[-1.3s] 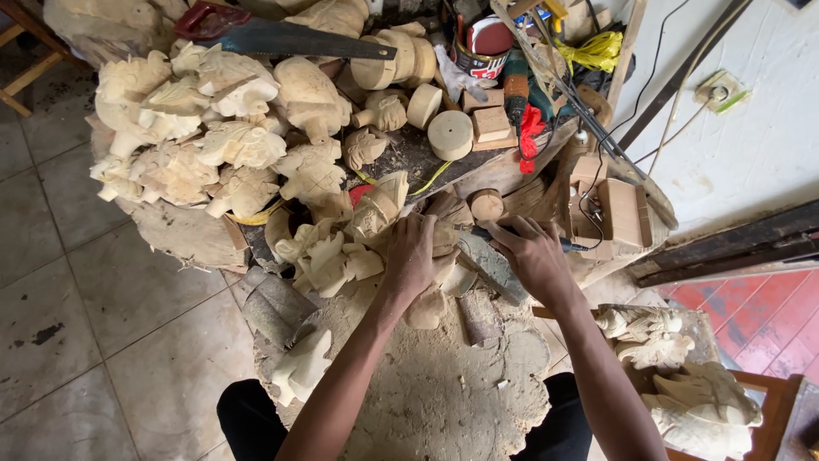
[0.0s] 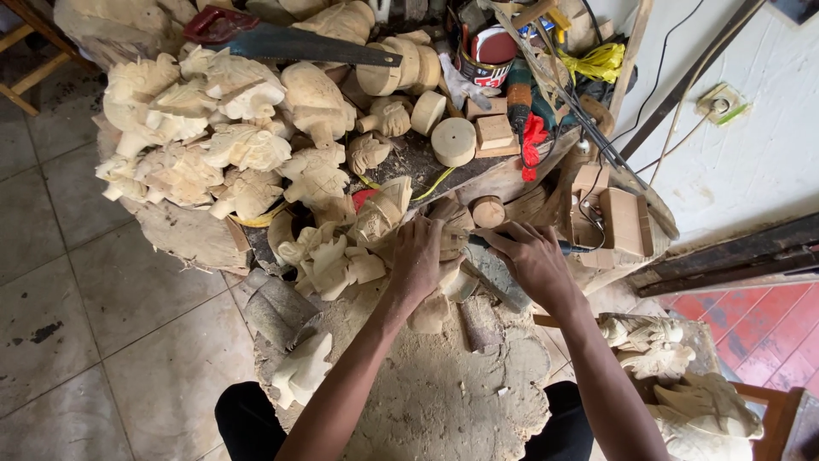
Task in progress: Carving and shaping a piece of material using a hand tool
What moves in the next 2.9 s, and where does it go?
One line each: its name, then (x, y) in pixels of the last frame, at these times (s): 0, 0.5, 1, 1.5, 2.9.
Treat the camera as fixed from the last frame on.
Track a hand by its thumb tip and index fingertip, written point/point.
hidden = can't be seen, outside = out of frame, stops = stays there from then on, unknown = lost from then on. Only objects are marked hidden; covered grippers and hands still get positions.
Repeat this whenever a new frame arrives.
right hand: (489, 254)/(487, 248) (489, 255)/(486, 252) (487, 253)/(483, 251) (503, 256)/(498, 249) (504, 229)/(474, 223)

